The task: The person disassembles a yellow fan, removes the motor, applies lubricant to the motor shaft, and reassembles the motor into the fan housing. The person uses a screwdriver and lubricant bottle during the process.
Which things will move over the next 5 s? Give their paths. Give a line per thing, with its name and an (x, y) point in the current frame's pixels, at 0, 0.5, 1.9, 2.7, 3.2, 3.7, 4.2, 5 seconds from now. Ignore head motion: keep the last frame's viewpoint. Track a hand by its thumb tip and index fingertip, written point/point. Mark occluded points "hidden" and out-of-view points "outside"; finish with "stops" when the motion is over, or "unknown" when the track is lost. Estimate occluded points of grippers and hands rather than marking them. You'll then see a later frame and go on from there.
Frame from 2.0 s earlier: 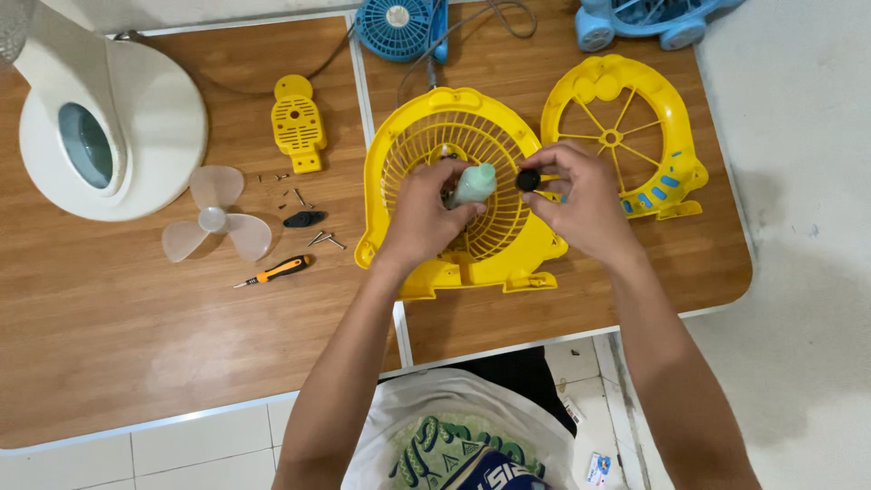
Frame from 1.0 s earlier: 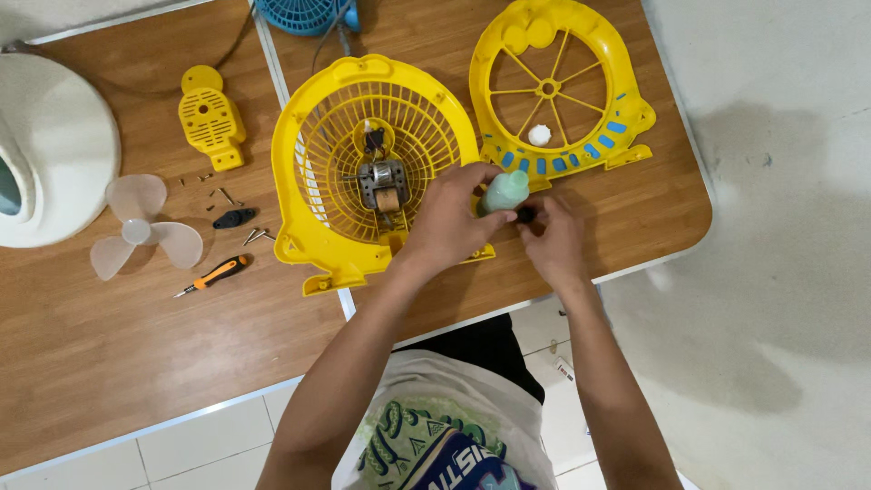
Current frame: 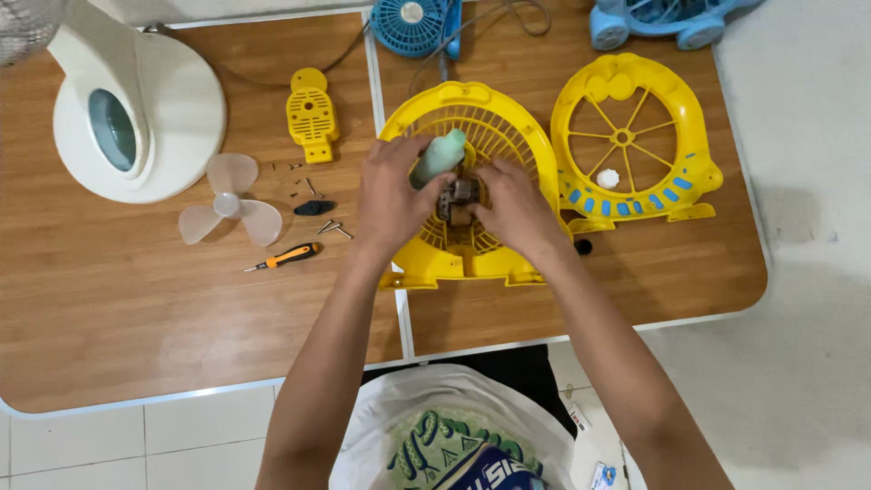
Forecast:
pale green lubricant bottle: (438, 158) (425, 160) (425, 163) (414, 155) (426, 159) stops
metal motor rotor with shaft: (464, 189) (469, 187) (469, 170) (471, 159) (472, 152) (480, 147) (487, 156) (474, 165)
left hand: (449, 178)/(434, 141) (429, 180)/(420, 140) (407, 166)/(423, 148) (426, 174)/(410, 129) (430, 176)/(423, 136) (435, 183)/(425, 139) (433, 189)/(425, 146) (413, 180)/(428, 144)
right hand: (473, 209)/(475, 175) (467, 199)/(473, 174) (465, 187)/(471, 153) (472, 176)/(478, 150) (466, 172)/(481, 146) (474, 165)/(486, 139) (482, 174)/(490, 144) (473, 181)/(480, 155)

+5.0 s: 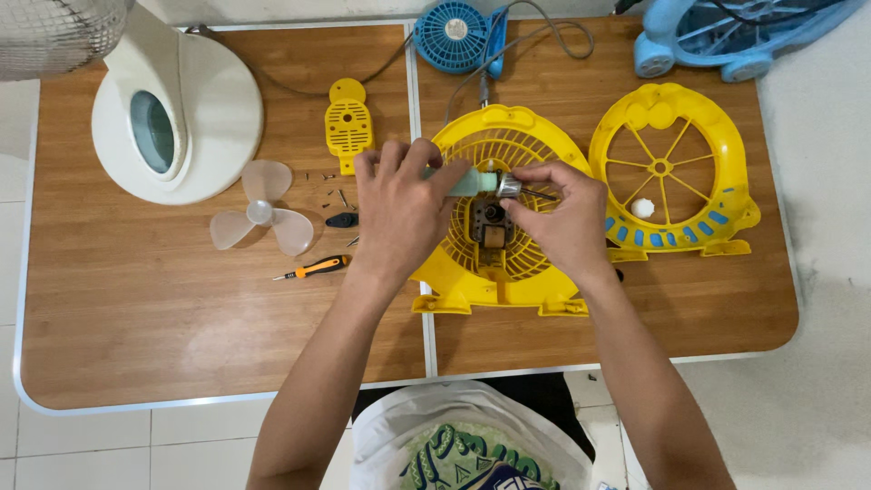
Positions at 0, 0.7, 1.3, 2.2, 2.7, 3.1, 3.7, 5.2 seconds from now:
pale green lubricant bottle: (460, 182) (461, 180) (455, 175) (461, 186) (466, 182) (470, 171) (470, 161) (470, 171)
left hand: (446, 198)/(466, 163) (447, 194)/(465, 165) (443, 195)/(456, 157) (461, 208)/(459, 168) (453, 199)/(470, 162) (449, 174)/(477, 154) (447, 168)/(475, 145) (451, 179)/(474, 153)

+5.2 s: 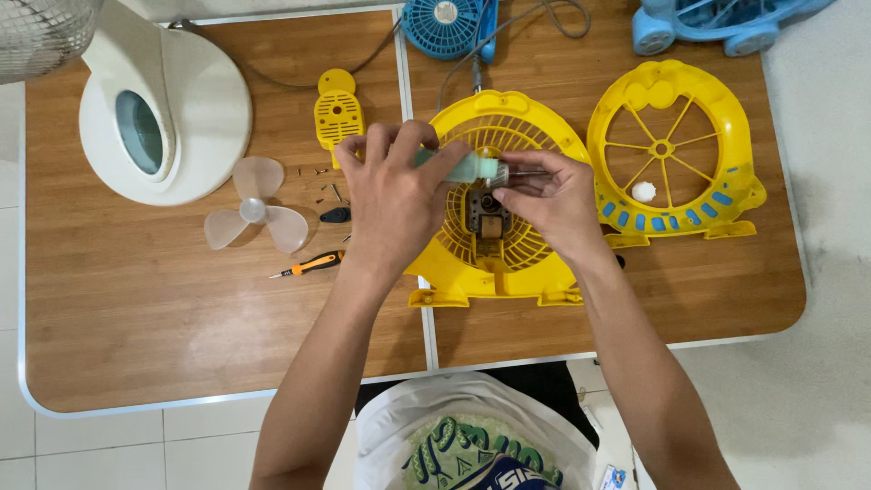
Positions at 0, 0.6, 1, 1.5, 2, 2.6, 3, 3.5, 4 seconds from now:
pale green lubricant bottle: (460, 166) (465, 171) (466, 170) (470, 170) (472, 173) (475, 178) (474, 175) (444, 176) (340, 209)
metal motor rotor with shaft: (499, 173) (498, 174) (501, 172) (508, 171) (510, 167) (510, 168) (510, 169) (497, 177) (410, 195)
left hand: (441, 174)/(463, 147) (442, 172)/(465, 155) (440, 170)/(466, 152) (444, 173)/(470, 151) (451, 174)/(473, 158) (452, 188)/(476, 159) (450, 190)/(474, 160) (459, 198)/(444, 152) (358, 228)/(333, 193)
right hand: (497, 195)/(500, 156) (493, 192)/(496, 158) (496, 192)/(499, 157) (505, 183)/(507, 164) (521, 168)/(515, 170) (520, 166)/(522, 172) (520, 169)/(517, 170) (500, 192)/(501, 161) (412, 212)/(408, 181)

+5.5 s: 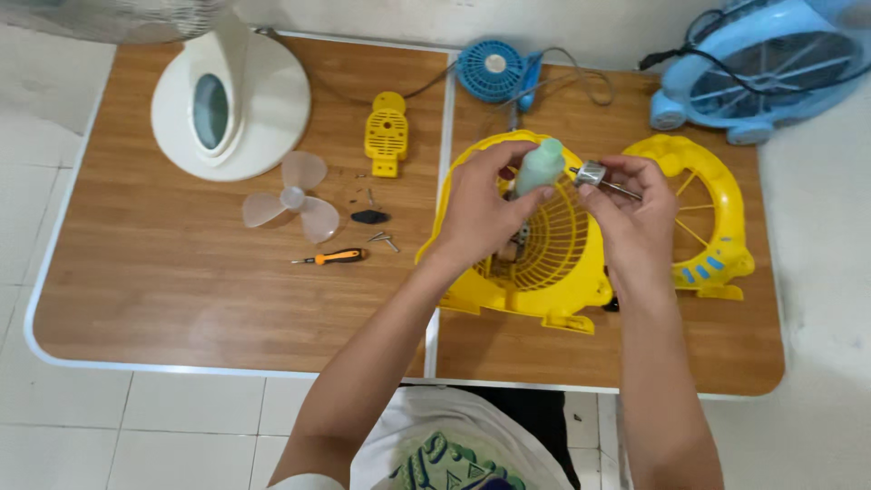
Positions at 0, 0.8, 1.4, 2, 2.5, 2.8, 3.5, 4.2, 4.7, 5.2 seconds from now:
pale green lubricant bottle: (538, 167) (790, 311) (726, 313) (708, 316) stops
metal motor rotor with shaft: (592, 174) (802, 327) (760, 332) (770, 283) (596, 212) (531, 209) (515, 227) stops
left hand: (549, 192)/(535, 148) (788, 329)/(803, 297) (725, 329)/(729, 302) (765, 298)/(800, 258) (588, 230)/(600, 196) (506, 215)/(519, 186) (498, 217)/(508, 199) (497, 220)/(508, 208) (497, 229)/(506, 210) (510, 246)/(510, 224)
right hand: (584, 189)/(604, 162) (793, 332)/(817, 323) (750, 335)/(771, 329) (761, 293)/(788, 275) (591, 225)/(604, 200) (529, 223)/(537, 199) (517, 243)/(515, 222) (517, 237)/(511, 223) (525, 234)/(521, 221) (521, 236)/(509, 223)

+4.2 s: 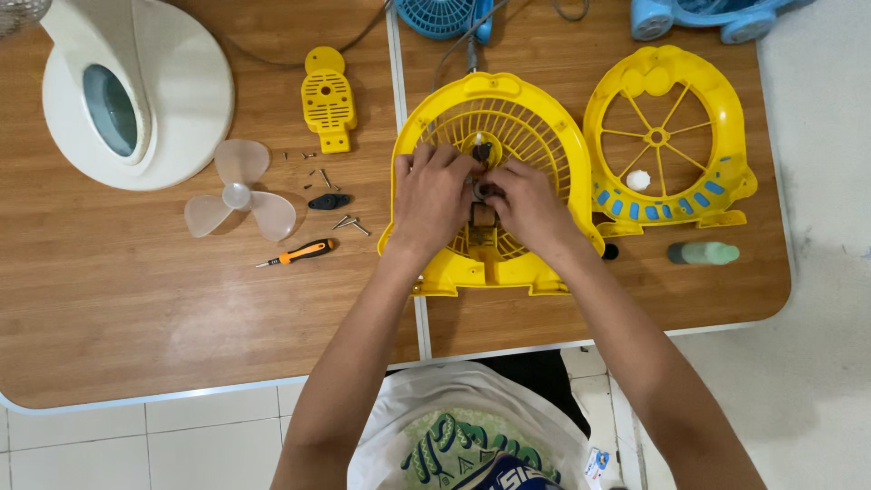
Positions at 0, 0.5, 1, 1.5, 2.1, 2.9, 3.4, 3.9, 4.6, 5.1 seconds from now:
left hand: (465, 186)/(476, 170) (467, 195)/(475, 172) (485, 211)/(482, 186) (482, 208)/(481, 194) (488, 215)/(479, 198) (467, 190)/(470, 178) (468, 191)/(471, 181) (467, 192)/(472, 179) (468, 200)/(472, 187) (476, 210)/(481, 196)

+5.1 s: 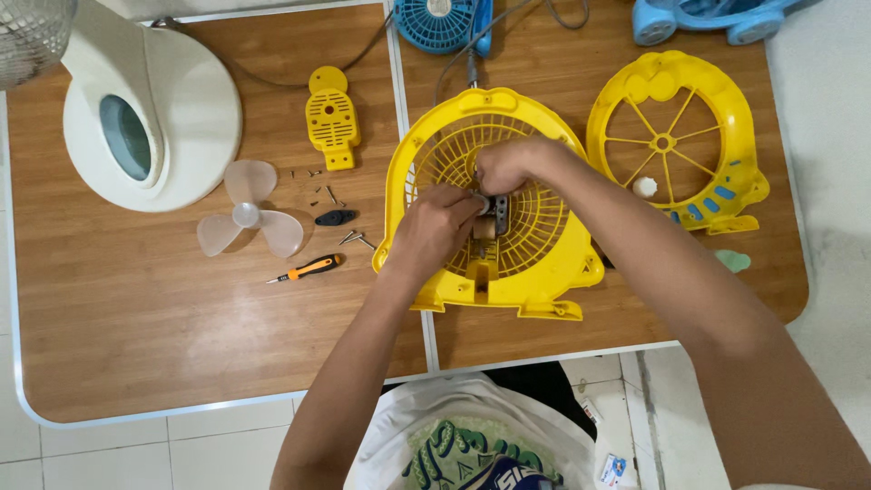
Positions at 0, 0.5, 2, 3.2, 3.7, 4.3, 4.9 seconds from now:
metal motor rotor with shaft: (480, 204) (489, 206) (488, 205) (489, 209) (494, 210) stops
yellow fan housing with grille: (487, 200) (492, 200) (492, 204) (492, 206) (496, 207) stops
left hand: (476, 218)/(480, 204) (487, 217)/(487, 200) (489, 231)/(481, 194) (490, 225)/(486, 191) (489, 226)/(487, 207) (492, 227)/(479, 193) (495, 231)/(481, 206)
right hand: (491, 190)/(497, 196) (496, 188)/(505, 200) (506, 211)/(509, 212) (508, 211)/(514, 207) (512, 211)/(503, 213) (513, 223)/(499, 204) (512, 221)/(494, 202)

